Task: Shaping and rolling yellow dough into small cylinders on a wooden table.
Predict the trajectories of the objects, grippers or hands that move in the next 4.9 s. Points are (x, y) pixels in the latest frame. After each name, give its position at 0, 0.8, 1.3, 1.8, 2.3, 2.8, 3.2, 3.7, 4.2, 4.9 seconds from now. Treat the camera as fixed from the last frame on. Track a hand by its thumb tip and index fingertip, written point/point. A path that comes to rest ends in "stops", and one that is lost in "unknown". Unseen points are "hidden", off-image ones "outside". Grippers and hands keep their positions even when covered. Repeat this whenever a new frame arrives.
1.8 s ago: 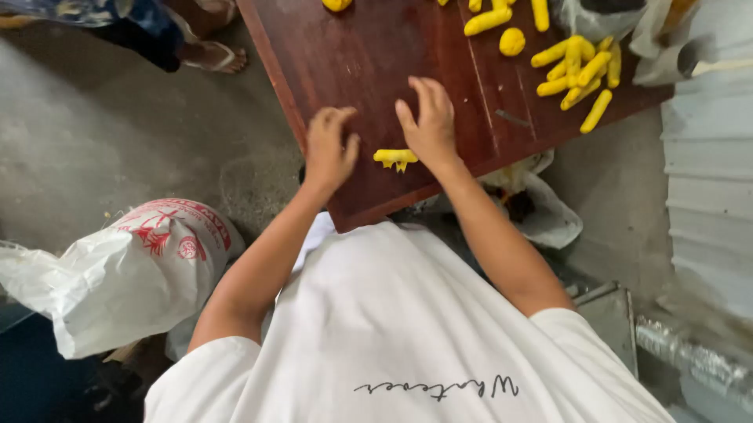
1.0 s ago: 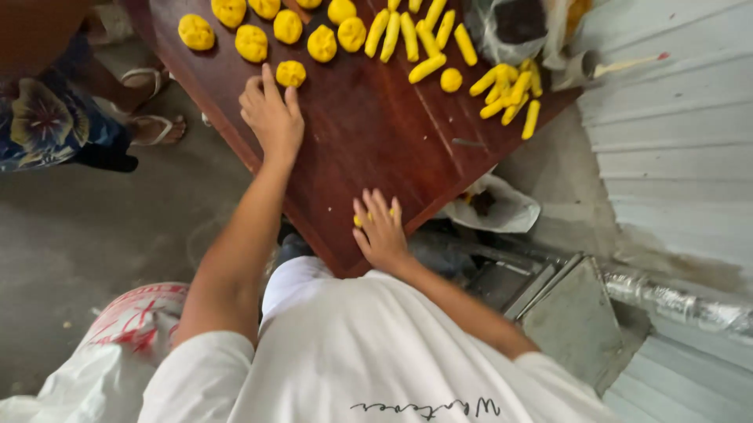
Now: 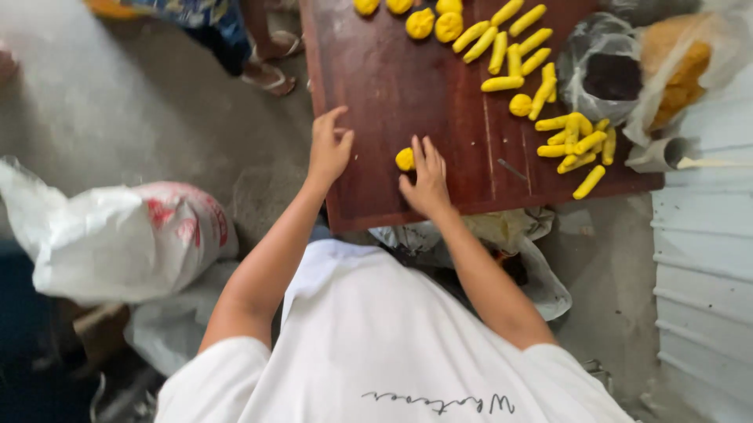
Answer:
yellow dough piece: (407, 159) (402, 157) (404, 169) (410, 163) (407, 170) (403, 161) (401, 171) (391, 178) (393, 175) (385, 200)
left hand: (349, 132)/(345, 108) (347, 122)/(355, 106) (350, 118)/(355, 101) (355, 120)/(359, 104) (362, 162)/(375, 149) (388, 212)/(398, 187) (392, 157)/(401, 129) (391, 160)/(388, 142) (388, 174)/(386, 163) (348, 99)/(345, 74)
right hand: (403, 176)/(415, 137) (411, 115)/(435, 93) (390, 117)/(408, 91) (401, 105)/(418, 83) (424, 156)/(439, 133) (406, 211)/(406, 187) (411, 156)/(419, 128) (397, 160)/(405, 140) (398, 171)/(405, 159) (363, 195)/(384, 164)

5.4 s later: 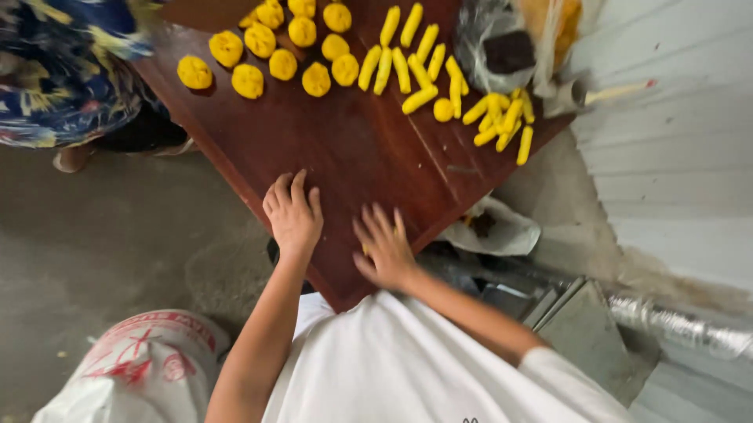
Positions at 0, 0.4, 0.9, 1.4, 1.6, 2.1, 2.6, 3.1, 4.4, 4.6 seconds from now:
yellow dough piece: (368, 249) (462, 77) (432, 8) stops
yellow dough piece: (444, 109) (444, 109) (451, 126) (379, 202) (371, 219) (371, 223) (370, 227) hidden (379, 244) (378, 242)
left hand: (314, 189)/(300, 171) (322, 197)/(308, 181) (324, 207)/(311, 194) (321, 206)/(311, 191) (318, 202)/(309, 187) (318, 203)/(311, 187) (308, 205)/(293, 190) (314, 205)/(301, 192) (369, 273)/(372, 252) (364, 227)/(357, 209)
right hand: (355, 256)/(357, 221) (464, 81)/(464, 82) (442, 139)/(450, 124) (375, 215)/(382, 196) (364, 230)/(376, 207) (335, 203)/(338, 170) (334, 179)/(338, 147) (343, 205)/(346, 176) (413, 249)/(392, 241) (378, 220)/(367, 203)

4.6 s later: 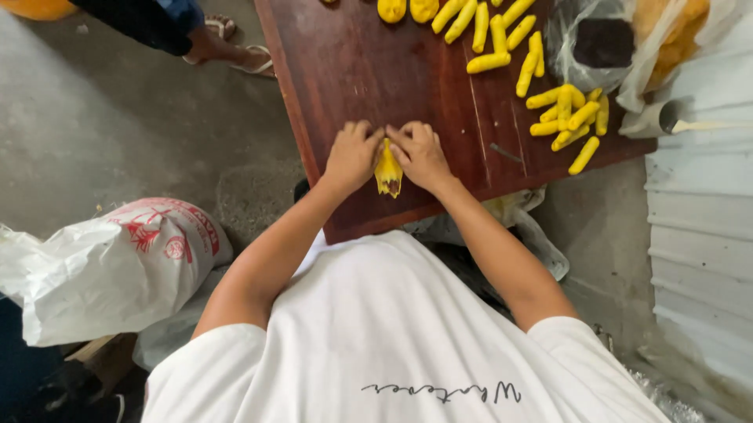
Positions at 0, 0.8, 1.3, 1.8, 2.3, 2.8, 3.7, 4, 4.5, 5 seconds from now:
yellow dough piece: (388, 166) (382, 163) (388, 164) (373, 164) (374, 155) (406, 168) (450, 87) outside outside outside
yellow dough piece: outside outside outside outside outside outside outside outside outside (447, 27)
left hand: (380, 147)/(380, 123) (371, 167)/(371, 159) (380, 167)/(373, 156) (372, 175)/(366, 144) outside (352, 71)/(353, 37) (348, 54)/(343, 35) (359, 60)/(351, 42) (379, 65)/(367, 48) (381, 75)/(372, 56)
right hand: (397, 148)/(392, 123) (384, 170)/(388, 157) (388, 169)/(391, 148) (379, 170)/(379, 143) (363, 135)/(377, 109) (380, 182)/(393, 150) (462, 71)/(453, 74) outside outside (451, 51)/(459, 36)

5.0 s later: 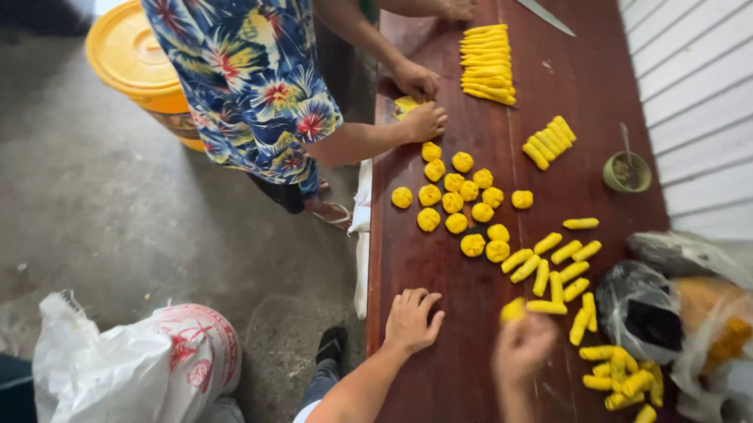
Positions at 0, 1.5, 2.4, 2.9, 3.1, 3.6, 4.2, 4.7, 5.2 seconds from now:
yellow dough piece: (513, 311) (482, 333) (486, 366) (479, 364) (476, 364) (467, 380) (466, 374) (466, 370) (474, 356)
left hand: (442, 314)/(438, 295) (420, 327)/(439, 312) (436, 329)/(452, 318) (439, 332)/(452, 322) (439, 332)/(452, 322) (440, 332)/(451, 322) (436, 327)/(448, 317) (417, 343)/(440, 331) (450, 406)/(466, 381)
right hand: (510, 320)/(520, 311) (478, 332)/(494, 326) (472, 375)/(493, 372) (468, 365)/(491, 357) (495, 336)/(523, 327) (477, 323)/(508, 310) (469, 328)/(492, 311) (498, 369)/(519, 353) (466, 412)/(470, 386)

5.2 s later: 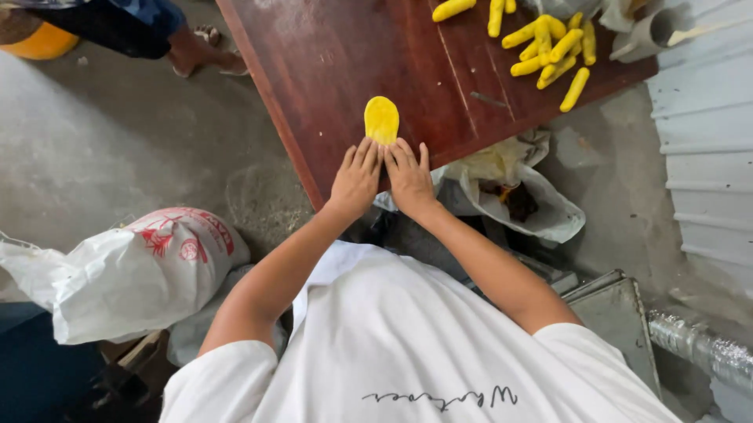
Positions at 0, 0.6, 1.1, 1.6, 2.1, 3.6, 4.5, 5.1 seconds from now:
yellow dough piece: (381, 122) (371, 149) (374, 152) (380, 154) (362, 152) outside hidden hidden
yellow dough piece: hidden hidden hidden hidden hidden outside (379, 128) (364, 146)
left hand: (375, 176)/(380, 147) (362, 138)/(362, 111) (369, 140)/(363, 128) (370, 153)/(364, 136) (318, 89)/(308, 58) (312, 75)/(301, 57) (333, 79)/(325, 61) (331, 75)/(325, 58)
right hand: (394, 174)/(387, 150) (374, 135)/(369, 113) (379, 144)/(386, 132) (383, 155)/(386, 139) (352, 148)/(367, 112) outside (379, 146)/(395, 124) (354, 108)/(371, 73)

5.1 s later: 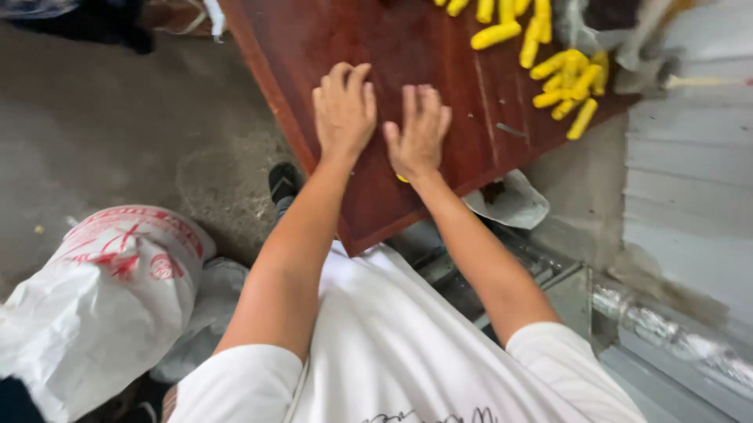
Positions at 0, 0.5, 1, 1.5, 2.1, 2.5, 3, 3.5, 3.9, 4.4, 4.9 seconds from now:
yellow dough piece: (404, 176) (411, 174) (411, 174) (425, 173) (427, 154) (425, 177) (415, 183) (417, 172) (421, 180) (391, 197) (386, 196)
left hand: (370, 90)/(365, 70) (367, 96)/(367, 71) (372, 99)/(375, 75) (391, 178)/(406, 158) (410, 212)/(417, 181) (408, 168)/(414, 138) (410, 170)/(410, 148) (402, 167)/(403, 154) (406, 165)/(408, 131) (363, 77)/(355, 48) (360, 71)/(351, 44)
right hand: (384, 123)/(408, 89) (389, 102)/(416, 65) (394, 126)/(417, 94) (447, 189)/(448, 164) (423, 205)/(422, 180) (433, 165)/(433, 139) (414, 166)/(421, 140) (414, 165)/(424, 150) (425, 154)/(442, 126) (370, 204)/(395, 169) (382, 199)/(389, 182)

